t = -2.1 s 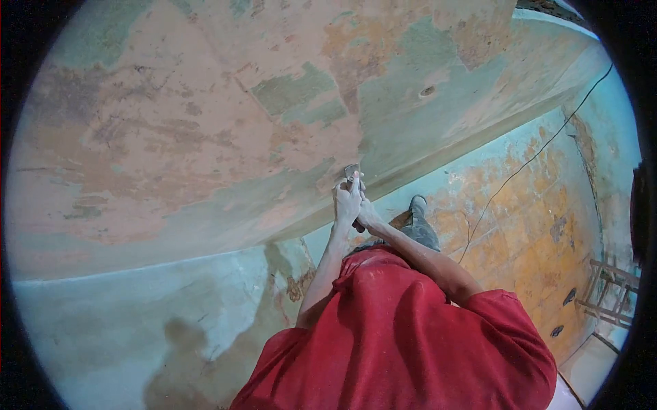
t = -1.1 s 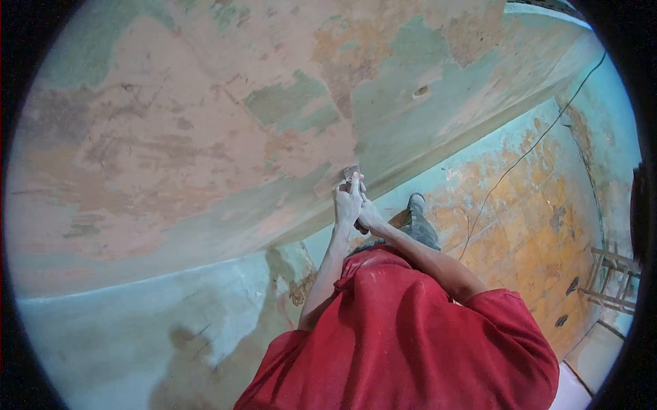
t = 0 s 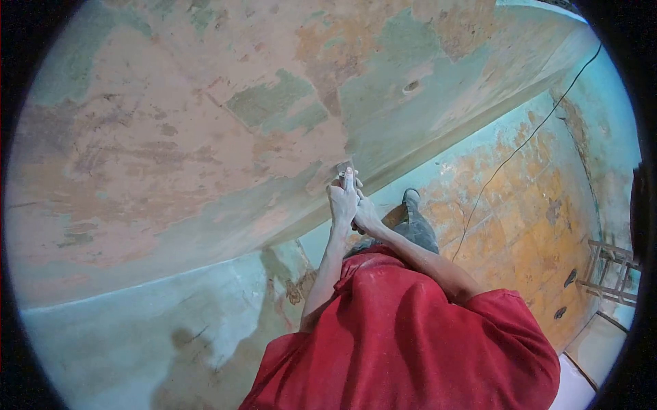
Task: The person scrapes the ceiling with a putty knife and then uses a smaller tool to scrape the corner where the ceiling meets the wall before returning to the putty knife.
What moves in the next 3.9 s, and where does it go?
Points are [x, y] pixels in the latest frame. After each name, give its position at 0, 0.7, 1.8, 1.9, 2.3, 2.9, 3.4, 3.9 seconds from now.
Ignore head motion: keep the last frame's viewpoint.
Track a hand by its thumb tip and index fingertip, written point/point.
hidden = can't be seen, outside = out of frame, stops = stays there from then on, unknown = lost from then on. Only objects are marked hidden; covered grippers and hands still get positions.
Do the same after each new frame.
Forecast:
metal putty knife with dark handle: [347, 179] [348, 179] [354, 170] [350, 175] [351, 174] [350, 175] [351, 172] [354, 163]
left hand: [349, 169]/[357, 175] [350, 168]/[357, 175] [357, 159]/[363, 165] [355, 163]/[363, 170] [354, 163]/[361, 170] [352, 164]/[360, 171] [354, 161]/[362, 169] [357, 155]/[363, 162]
right hand: [346, 195]/[348, 197] [342, 195]/[347, 194] [346, 190]/[353, 186] [348, 195]/[353, 194] [348, 194]/[353, 193] [345, 194]/[350, 189] [345, 192]/[351, 191] [345, 187]/[350, 183]

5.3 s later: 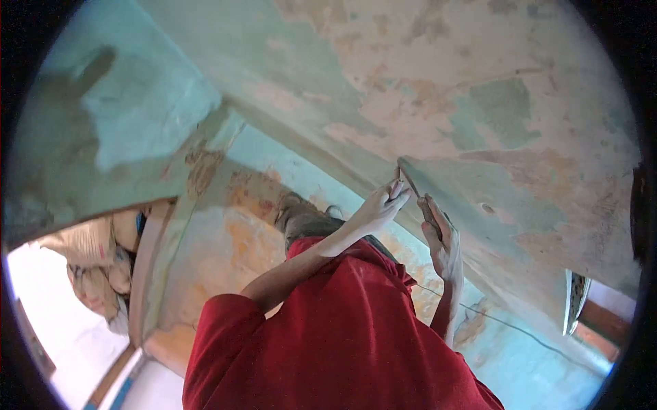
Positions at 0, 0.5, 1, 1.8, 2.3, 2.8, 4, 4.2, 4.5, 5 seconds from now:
metal putty knife with dark handle: [417, 195] [417, 199] [412, 202] [397, 198] [400, 201] stops
left hand: [407, 198]/[403, 181] [416, 196]/[396, 165] [413, 194]/[399, 170] [400, 188]/[390, 168] [402, 192]/[391, 169] [401, 190]/[399, 172] [403, 191]/[394, 169] [403, 192]/[394, 169] [402, 191]/[394, 171] [399, 188]/[389, 169]
right hand: [425, 225]/[430, 197] [428, 226]/[428, 197] [422, 227]/[422, 198] [407, 227]/[406, 197] [410, 231]/[407, 197] [409, 231]/[409, 198] [410, 232]/[410, 199] [408, 232]/[409, 198] stops

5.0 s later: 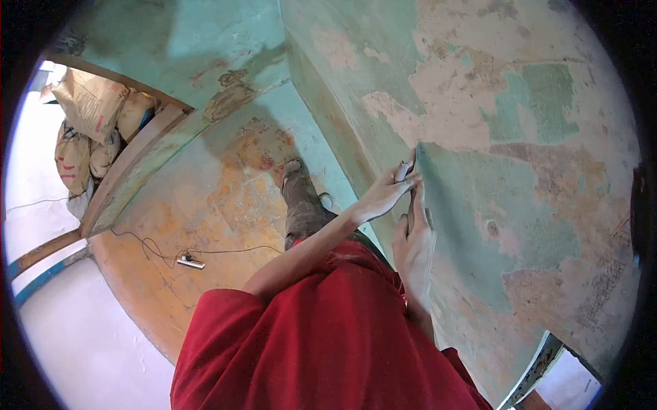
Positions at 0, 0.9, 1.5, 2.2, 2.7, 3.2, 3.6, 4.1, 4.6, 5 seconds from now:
metal putty knife with dark handle: [414, 189] [403, 177] [398, 173] [414, 186] [407, 184] [400, 171] [408, 178] [399, 174] [409, 188] [415, 184]
left hand: [416, 173]/[412, 156] [411, 170]/[405, 152] [406, 162]/[399, 148] [417, 192]/[413, 163] [413, 177]/[412, 179] [405, 168]/[403, 160] [410, 167]/[402, 173] [405, 163]/[406, 156] [414, 174]/[409, 166] [417, 167]/[413, 168]
right hand: [406, 215]/[423, 179] [400, 211]/[418, 176] [395, 204]/[411, 171] [417, 213]/[417, 196] [411, 202]/[413, 185] [404, 191]/[406, 177] [406, 196]/[410, 180] [400, 189]/[407, 172] [406, 207]/[411, 189] [407, 202]/[414, 185]

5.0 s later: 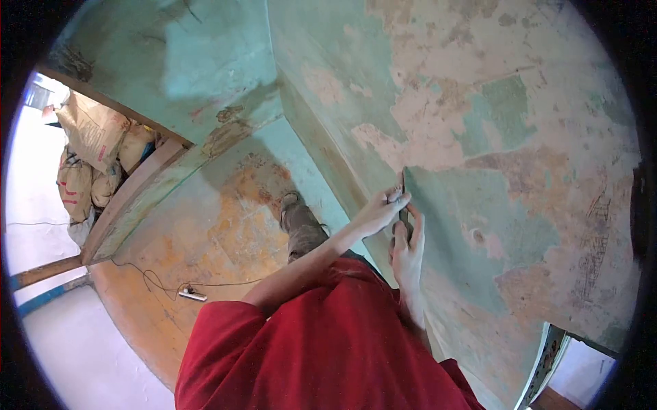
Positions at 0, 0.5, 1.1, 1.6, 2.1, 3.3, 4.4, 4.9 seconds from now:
metal putty knife with dark handle: [403, 205] [407, 216] [396, 205] [410, 216] [415, 221] [407, 212] [390, 212] [376, 178]
left hand: [404, 190]/[401, 191] [413, 201]/[411, 211] [403, 191]/[401, 193] [418, 210]/[412, 210] [418, 211]/[411, 216] [411, 209]/[411, 196] [383, 183]/[380, 176] [390, 168]/[383, 178]
right hand: [397, 222]/[402, 206] [402, 236]/[410, 216] [393, 223]/[402, 203] [407, 238]/[414, 219] [406, 238]/[413, 218] [405, 232]/[410, 212] [388, 233]/[383, 216] [370, 190]/[355, 186]

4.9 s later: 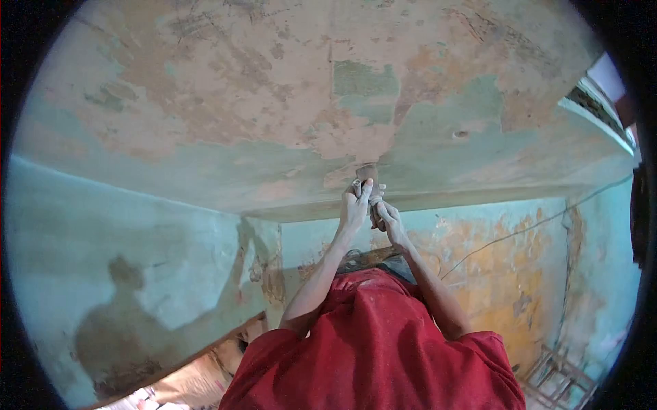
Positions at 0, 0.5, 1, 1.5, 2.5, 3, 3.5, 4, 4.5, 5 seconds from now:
left hand: [370, 180]/[375, 188] [371, 177]/[376, 189] [371, 173]/[378, 188] [374, 174]/[379, 187] [379, 176]/[381, 190] [381, 177]/[382, 192] [388, 176]/[390, 190] stops

